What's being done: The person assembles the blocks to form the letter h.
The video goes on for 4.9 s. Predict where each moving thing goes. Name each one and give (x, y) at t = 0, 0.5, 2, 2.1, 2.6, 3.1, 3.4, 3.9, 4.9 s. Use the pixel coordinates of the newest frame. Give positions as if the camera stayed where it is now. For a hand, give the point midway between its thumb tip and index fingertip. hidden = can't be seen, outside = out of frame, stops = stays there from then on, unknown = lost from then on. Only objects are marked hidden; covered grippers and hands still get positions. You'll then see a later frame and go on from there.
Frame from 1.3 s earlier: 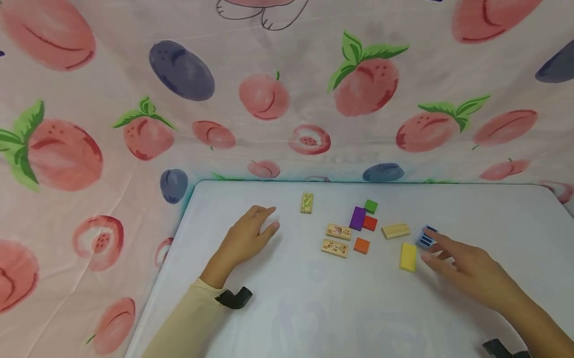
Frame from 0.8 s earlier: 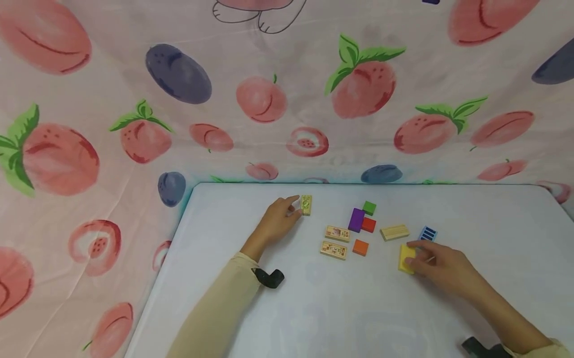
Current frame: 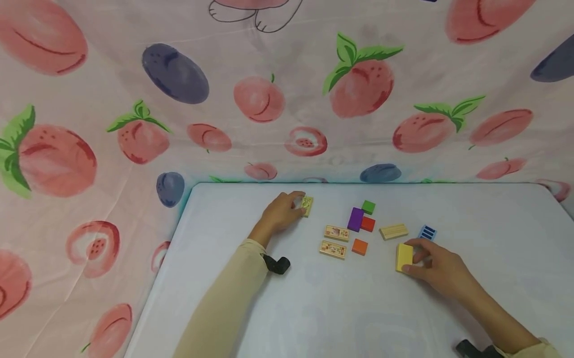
wooden tile with green picture: (307, 206) (297, 209) (292, 277) (295, 278) (294, 279) (299, 278) stops
yellow rectangular block: (404, 258) (399, 262) (318, 254) (317, 251) (309, 251) (308, 242) (306, 245) (303, 246) (303, 252)
wooden tile with red-brown picture: (332, 250) (332, 250) (316, 238) (314, 236) (312, 231) (311, 222) stops
left hand: (307, 202) (300, 206) (296, 269) (297, 269) (298, 270) stops
right hand: (404, 258) (400, 257) (319, 249) (318, 247) (311, 246) (309, 238) (306, 240) (304, 241) (307, 249)

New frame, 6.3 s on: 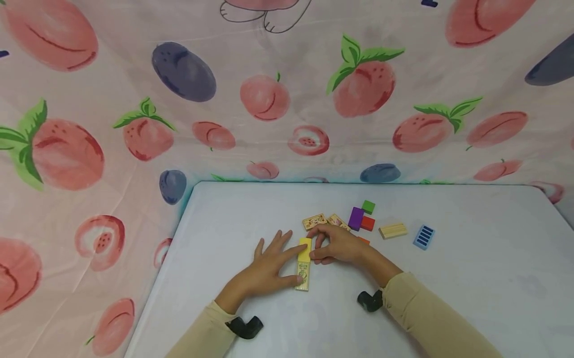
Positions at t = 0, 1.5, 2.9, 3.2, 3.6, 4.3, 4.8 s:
right hand: (310, 247) (308, 248) (308, 248) (309, 248) (309, 248) (308, 248) (312, 232)

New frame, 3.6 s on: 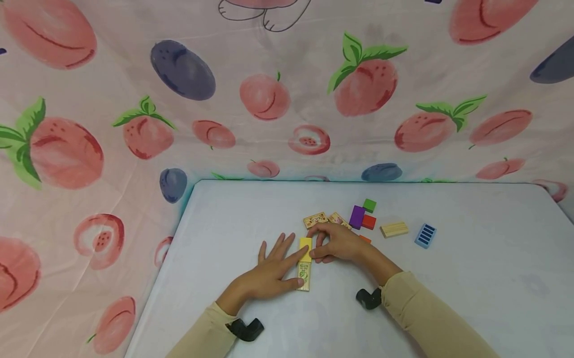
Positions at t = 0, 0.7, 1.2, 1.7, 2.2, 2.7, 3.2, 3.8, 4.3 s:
right hand: (310, 247) (309, 246) (313, 231) (322, 212) (318, 219) stops

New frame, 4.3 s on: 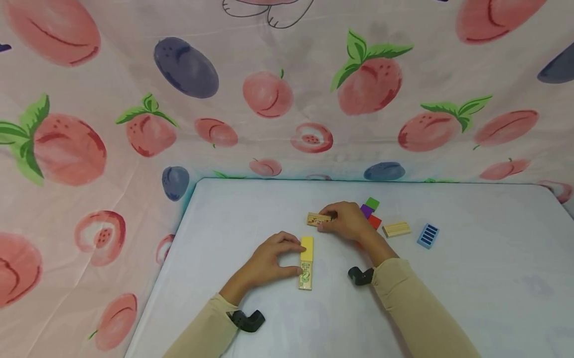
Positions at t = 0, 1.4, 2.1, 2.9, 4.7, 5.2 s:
wooden tile with red-brown picture: (318, 220) (315, 218) (311, 220) (311, 222) stops

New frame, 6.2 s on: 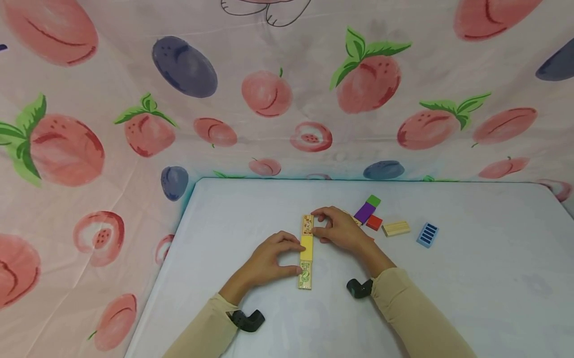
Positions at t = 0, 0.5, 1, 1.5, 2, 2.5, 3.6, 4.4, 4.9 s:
wooden tile with pink picture: (357, 222) (357, 222) (357, 222) (357, 222) (357, 222) (347, 219) (341, 216) (322, 202) (314, 200)
right hand: (313, 223) (312, 223) (313, 222) (316, 216) (341, 207) (347, 213) (342, 209) (326, 199) (318, 197)

